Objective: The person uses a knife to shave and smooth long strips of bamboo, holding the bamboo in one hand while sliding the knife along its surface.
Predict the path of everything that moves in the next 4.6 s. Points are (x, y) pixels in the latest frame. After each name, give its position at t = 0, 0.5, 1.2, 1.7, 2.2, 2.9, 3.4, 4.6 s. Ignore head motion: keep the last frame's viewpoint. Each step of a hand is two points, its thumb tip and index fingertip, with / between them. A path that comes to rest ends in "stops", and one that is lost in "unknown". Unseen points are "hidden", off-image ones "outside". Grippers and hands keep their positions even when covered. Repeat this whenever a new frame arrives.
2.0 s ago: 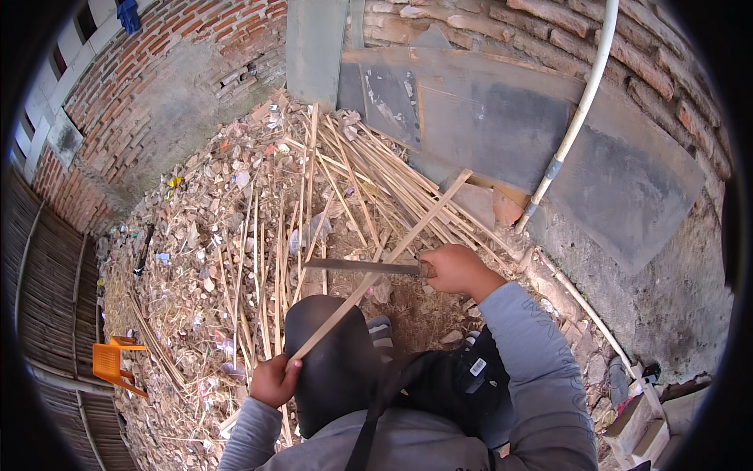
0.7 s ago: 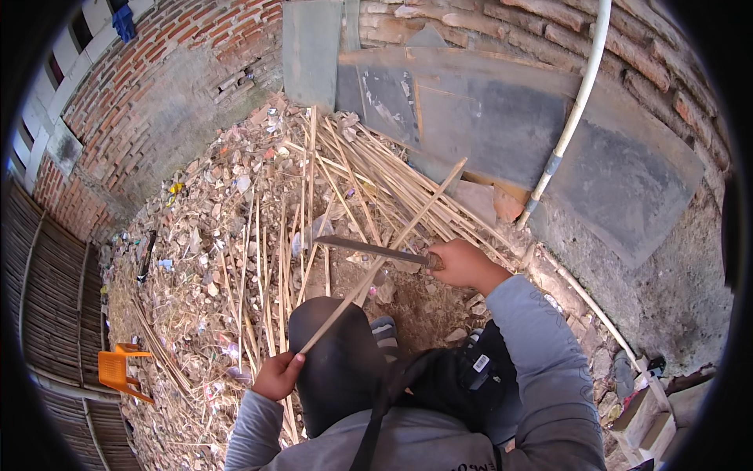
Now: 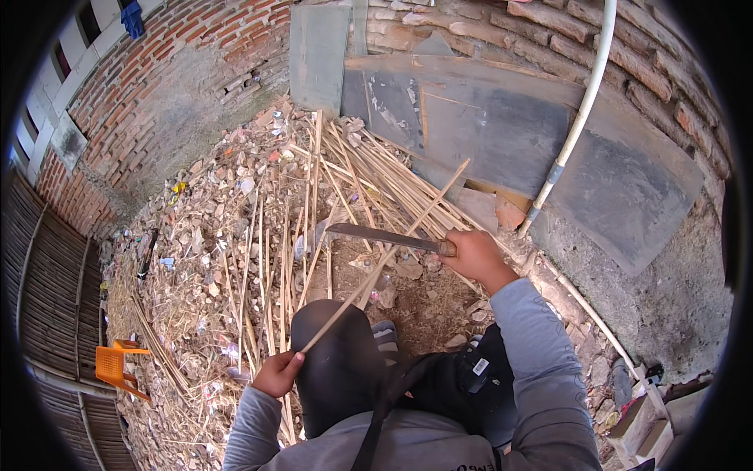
long knife with wooden handle: (397, 239) (416, 225) (418, 234) (426, 226) (391, 250) (433, 222) (435, 223) (417, 234)
long flat bamboo strip: (382, 263) (378, 265) (378, 278) (376, 279) (356, 300) (359, 301) (364, 296) (370, 279)
left hand: (300, 354)/(299, 368) (305, 357)/(296, 371) (304, 369)/(294, 381) (300, 370)/(286, 382) (280, 401)/(274, 412) (274, 395)/(267, 404) (275, 395)/(271, 401) (295, 372)/(291, 385)
right hand: (443, 260)/(451, 247) (443, 252)/(446, 242) (442, 261)/(445, 252) (451, 255)/(453, 240) (446, 264)/(444, 253) (457, 247)/(457, 235) (458, 247)/(458, 234) (444, 264)/(440, 253)

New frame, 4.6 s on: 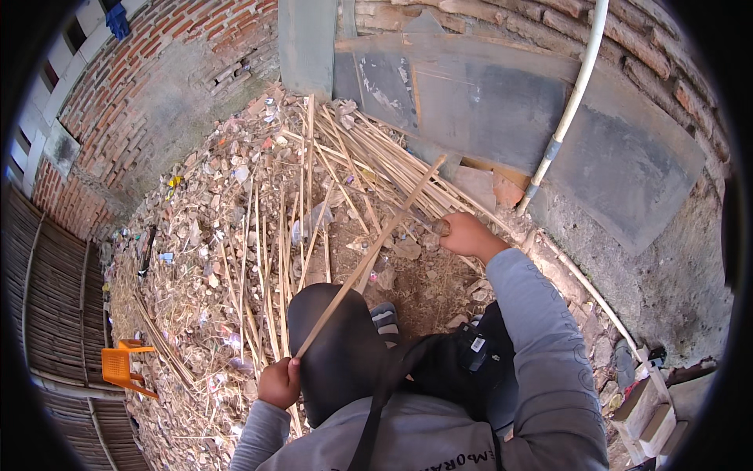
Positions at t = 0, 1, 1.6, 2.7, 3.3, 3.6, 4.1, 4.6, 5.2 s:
long knife with wooden handle: (412, 212) (367, 237) (355, 244) (361, 243) (395, 210) (410, 203) (372, 218) (388, 207) (391, 198)
right hand: (440, 242)/(436, 231) (424, 253)/(425, 244) (417, 260)/(414, 250) (420, 254)/(422, 241) (439, 239)/(439, 224) (442, 233)/(442, 219) (427, 245)/(427, 232) (439, 237)/(438, 227) (444, 230)/(443, 217)

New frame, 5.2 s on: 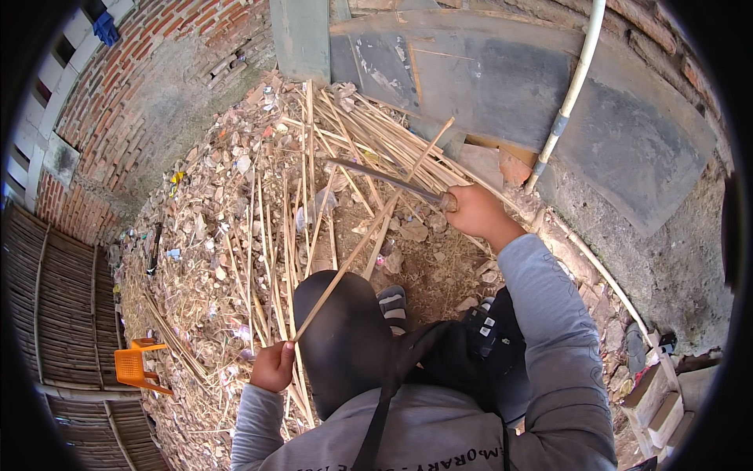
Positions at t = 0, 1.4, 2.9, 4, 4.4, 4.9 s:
long knife with wooden handle: (395, 181) (386, 215) (381, 212) (414, 197) (412, 195) (432, 188)
long flat bamboo strip: (368, 234) (364, 250) (366, 244) (374, 252) (375, 255) (373, 260)
left hand: (289, 341)/(290, 358) (283, 361)/(283, 372) (302, 359)/(297, 372) (311, 354)/(299, 364) (307, 359)/(296, 368) (292, 368)/(284, 378)
right hand: (451, 213)/(450, 200) (451, 222)/(450, 210) (440, 233)/(440, 219) (450, 225)/(447, 218) (460, 225)/(456, 215) (466, 212)/(464, 201)

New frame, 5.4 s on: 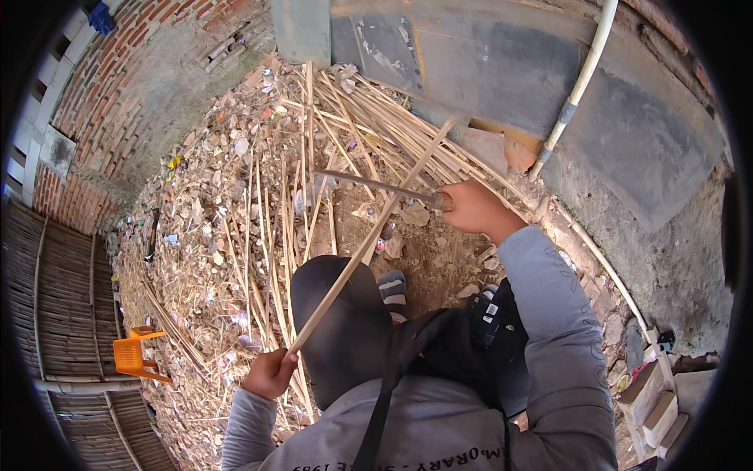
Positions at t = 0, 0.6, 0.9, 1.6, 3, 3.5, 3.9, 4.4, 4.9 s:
long knife with wooden handle: (389, 187) (403, 183) (407, 171) (403, 197) (395, 188) (367, 230) (368, 228) (405, 182) (423, 172)
long flat bamboo strip: (369, 240) (374, 241) (375, 236) (377, 238) (376, 243) (382, 234) (390, 239) (390, 231) (379, 226)
left hand: (295, 354)/(291, 367) (295, 353)/(289, 362) (294, 354)/(288, 365) (310, 342)/(295, 352) (307, 351)/(294, 352) (309, 346)/(300, 359) (312, 346)/(303, 361) (312, 342)/(302, 357) (309, 337)/(305, 356)
right hand: (448, 215)/(445, 203) (463, 203)/(459, 193) (468, 196)/(466, 181) (455, 220)/(453, 212) (451, 212)/(452, 201) (436, 230)/(432, 214) (438, 228)/(436, 211) (450, 218)/(449, 201) (451, 204)/(447, 190)

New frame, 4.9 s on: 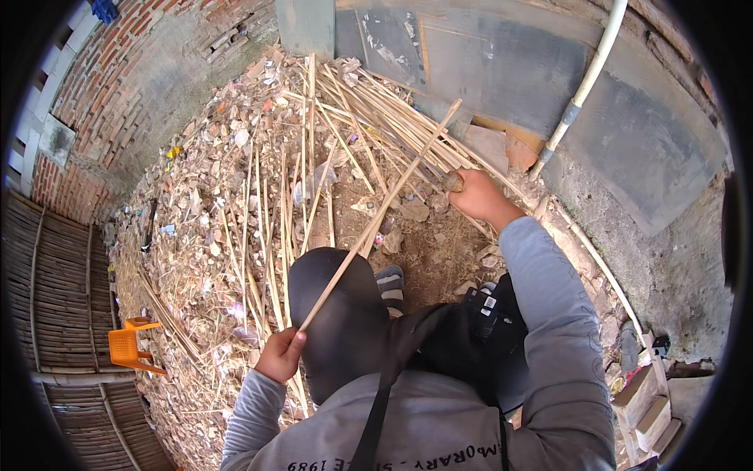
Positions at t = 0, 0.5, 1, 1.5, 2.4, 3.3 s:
long knife with wooden handle: (420, 166) (379, 184) (366, 207) (356, 234) (363, 223) (482, 120)
long flat bamboo strip: (375, 220) (366, 218) (377, 227) (378, 222) (355, 209) (409, 203)
left hand: (304, 332)/(300, 351) (305, 334)/(298, 351) (307, 335)/(297, 349) (309, 335)/(298, 349) (303, 329)/(297, 344) (405, 289)/(401, 287)
right hand: (448, 199)/(443, 185) (435, 217)/(432, 202) (434, 224)/(430, 208) (423, 232)/(419, 215) (415, 263)/(413, 255) (462, 177)/(452, 166)

